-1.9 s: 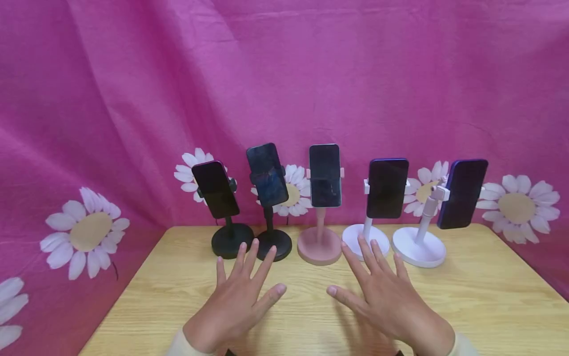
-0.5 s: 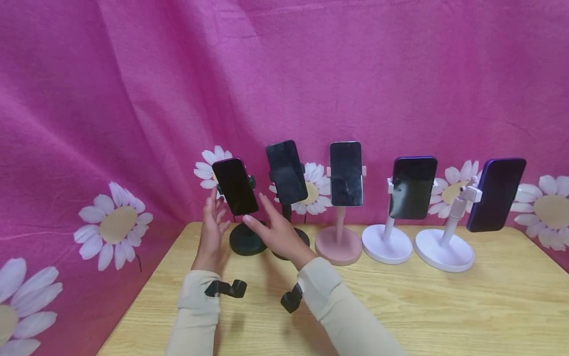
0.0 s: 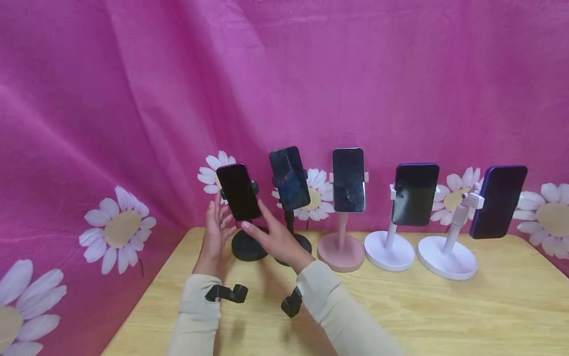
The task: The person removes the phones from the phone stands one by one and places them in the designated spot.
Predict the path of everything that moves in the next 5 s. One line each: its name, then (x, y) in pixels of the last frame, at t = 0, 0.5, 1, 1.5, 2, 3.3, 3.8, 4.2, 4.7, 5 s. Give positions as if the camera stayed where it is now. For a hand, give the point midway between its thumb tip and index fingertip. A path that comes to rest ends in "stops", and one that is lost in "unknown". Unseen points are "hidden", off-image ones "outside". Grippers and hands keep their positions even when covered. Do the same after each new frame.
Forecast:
dark green phone stand: (248, 228) (248, 231) (246, 240) (252, 258) (267, 270) (343, 288) stops
phone with pink-purple edge: (239, 193) (238, 194) (239, 202) (247, 217) (264, 227) (343, 243) stops
left hand: (223, 196) (223, 197) (227, 209) (235, 229) (250, 242) (322, 259) (325, 259) (322, 243) (334, 242) (333, 243)
right hand: (255, 209) (256, 211) (259, 218) (270, 233) (289, 246) (367, 272) (372, 269) (372, 257) (346, 253) (334, 247)

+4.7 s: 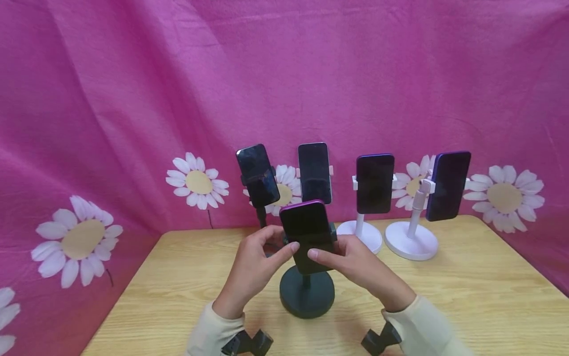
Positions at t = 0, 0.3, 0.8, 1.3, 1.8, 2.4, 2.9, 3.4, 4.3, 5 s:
dark green phone stand: (307, 278) (305, 281) (305, 282) (306, 282) (308, 283) (309, 295) (311, 301) (311, 303) (311, 299) (304, 264)
phone with pink-purple edge: (308, 237) (308, 239) (307, 240) (307, 241) (311, 240) (312, 244) (312, 248) (310, 250) (299, 253) (361, 242)
right hand: (311, 245) (300, 241) (299, 240) (301, 241) (303, 240) (304, 244) (305, 240) (300, 245) (293, 257) (353, 238)

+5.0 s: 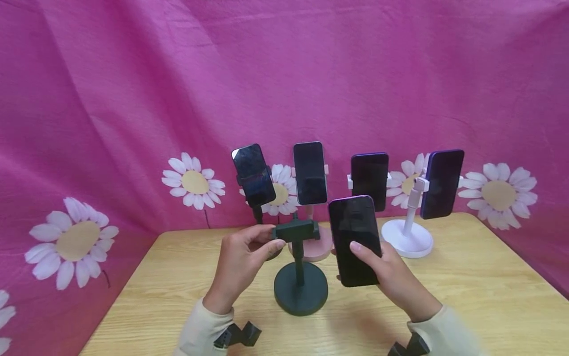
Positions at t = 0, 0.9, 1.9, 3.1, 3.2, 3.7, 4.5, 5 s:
dark green phone stand: (299, 263) (299, 263) (299, 263) (290, 264) (285, 264) (248, 263) (205, 240) (208, 229)
phone with pink-purple edge: (356, 240) (383, 273) (383, 290) stops
left hand: (285, 233) (285, 233) (284, 234) (272, 234) (266, 234) (224, 233) (182, 212) (185, 201)
right hand: (348, 237) (381, 270) (388, 288) stops

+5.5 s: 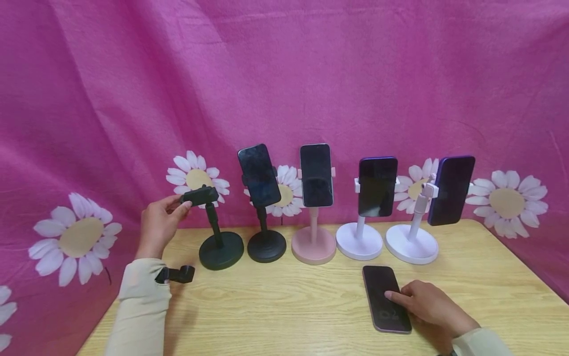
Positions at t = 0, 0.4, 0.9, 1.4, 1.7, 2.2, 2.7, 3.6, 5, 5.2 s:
dark green phone stand: (215, 226) (217, 225) (216, 225) (204, 224) stops
black phone stand: (262, 220) (262, 220) (262, 220) (262, 220) (262, 220) (262, 220) (262, 219) (260, 222) (268, 244) (273, 254)
black phone with cracked screen: (259, 175) (259, 175) (259, 175) (259, 175) (259, 175) (259, 175) (259, 176) (257, 177) (266, 195) (272, 204)
left hand: (194, 198) (194, 195) (185, 189) (191, 192) (217, 194) (246, 188) (246, 190) (243, 188) (254, 200) (260, 207)
right hand: (391, 296) (391, 296) (392, 288) (344, 268) (311, 250) (286, 209) (286, 198) (284, 199) (284, 222) (286, 233)

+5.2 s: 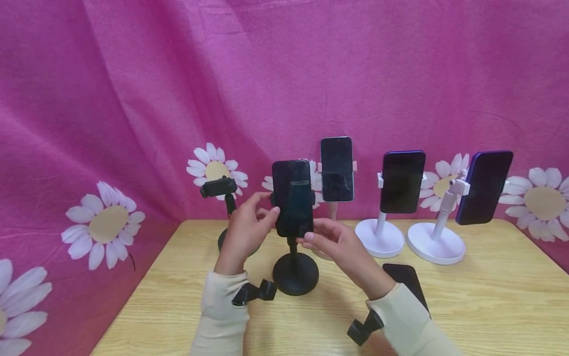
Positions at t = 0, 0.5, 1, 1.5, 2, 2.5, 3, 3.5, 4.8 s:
black phone stand: (293, 247) (300, 268) (300, 271) (300, 275) (300, 276) (299, 278) (296, 279) (296, 281) (297, 268)
black phone with cracked screen: (293, 198) (302, 217) (302, 219) (303, 218) (303, 220) (304, 221) (305, 224) (300, 229) (328, 236)
left hand: (280, 200) (289, 227) (290, 228) (290, 221) (290, 222) (287, 222) stops
right hand: (306, 227) (317, 244) (312, 245) (299, 232) (298, 228) (299, 229) (298, 232) (296, 236) (322, 240)

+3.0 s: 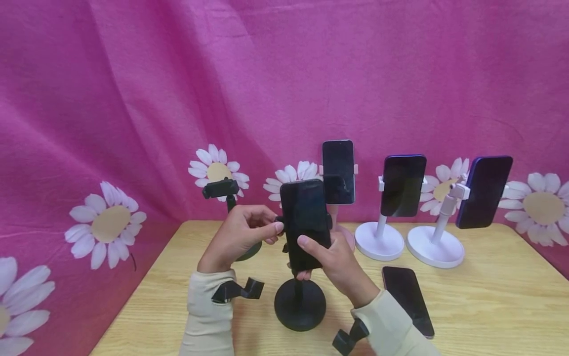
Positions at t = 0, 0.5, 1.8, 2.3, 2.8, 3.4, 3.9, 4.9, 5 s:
black phone stand: (298, 281) (297, 282) (298, 269) stops
black phone with cracked screen: (307, 225) (302, 230) (329, 237) (360, 256) (363, 287) (369, 296) (366, 298) (373, 298) (374, 298)
right hand: (300, 234) (298, 237) (323, 242) (354, 264) (361, 296) (375, 284) (364, 301) (372, 307) (372, 307)

